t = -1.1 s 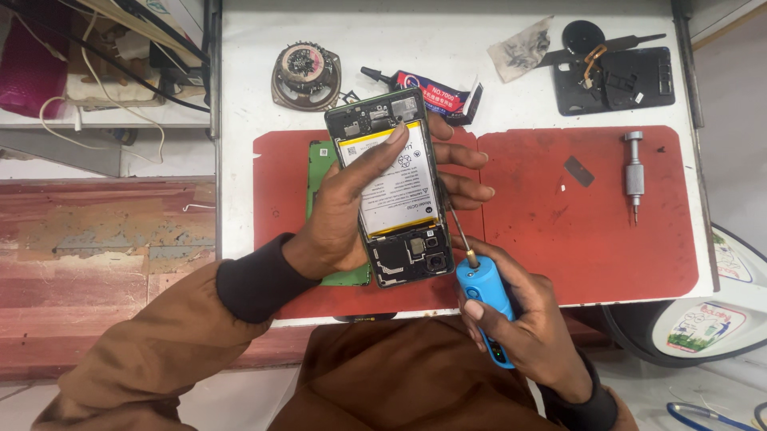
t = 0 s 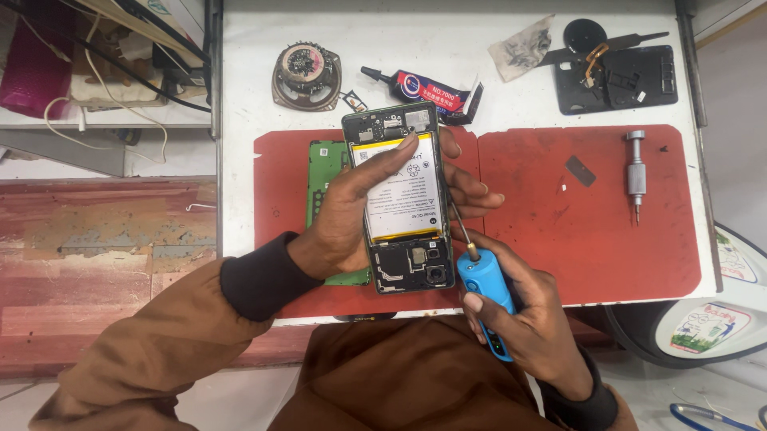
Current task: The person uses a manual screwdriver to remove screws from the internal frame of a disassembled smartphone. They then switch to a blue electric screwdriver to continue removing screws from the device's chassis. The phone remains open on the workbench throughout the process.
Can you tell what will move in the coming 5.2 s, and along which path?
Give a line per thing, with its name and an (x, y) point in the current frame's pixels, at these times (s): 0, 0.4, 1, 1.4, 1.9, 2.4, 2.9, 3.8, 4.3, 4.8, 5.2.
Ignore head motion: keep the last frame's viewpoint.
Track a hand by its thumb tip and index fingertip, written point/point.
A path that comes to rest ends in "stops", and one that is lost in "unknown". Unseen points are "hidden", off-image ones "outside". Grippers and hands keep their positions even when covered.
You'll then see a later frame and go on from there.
opened smartphone with exposed battery: (399, 198) (395, 194) (388, 187) (388, 188) (392, 189) (391, 188) (393, 187) (378, 176) (392, 188) (391, 186) (387, 179)
blue electric screwdriver: (489, 302) (488, 309) (495, 315) (487, 316) (481, 312) (483, 311) (481, 313) (487, 327) (495, 313) (506, 317) (502, 319)
left hand: (403, 136)/(454, 154) (399, 133)/(449, 146) (395, 136)/(439, 134) (424, 173)/(441, 137) (440, 192)/(450, 140) (441, 205)/(455, 136) (442, 204)/(449, 146) (417, 163)/(421, 113) (424, 163)/(443, 124) (417, 151)/(436, 119) (408, 146)/(423, 103)
right hand: (465, 294)/(461, 235) (463, 303)/(461, 241) (470, 309)/(462, 243) (463, 310)/(459, 245) (458, 307)/(457, 246) (460, 305)/(459, 242) (456, 306)/(458, 244) (461, 317)/(460, 253) (468, 307)/(469, 240) (482, 314)/(477, 250) (478, 318)/(471, 254)

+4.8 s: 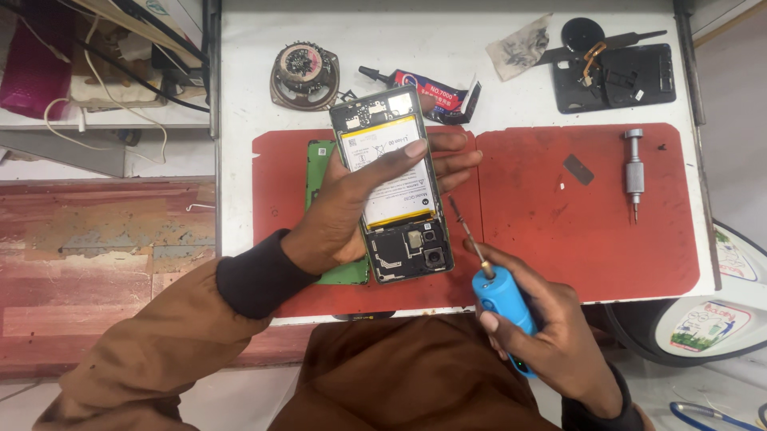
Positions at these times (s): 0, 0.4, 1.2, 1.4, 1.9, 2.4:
opened smartphone with exposed battery: (391, 184) (387, 178) (375, 166) (373, 165) (393, 186) (477, 208)
blue electric screwdriver: (507, 316) (503, 318) (508, 316) (507, 323) (564, 290) (606, 286)
left hand: (417, 149)/(436, 117) (408, 144)/(423, 101) (401, 139)/(401, 80) (395, 131)/(397, 82) (432, 150)/(385, 88) (565, 222)/(568, 194)
right hand: (483, 313)/(477, 248) (479, 316)/(471, 252) (482, 311)/(473, 246) (482, 319)/(471, 255) (546, 267)/(549, 206) (606, 250)/(605, 197)

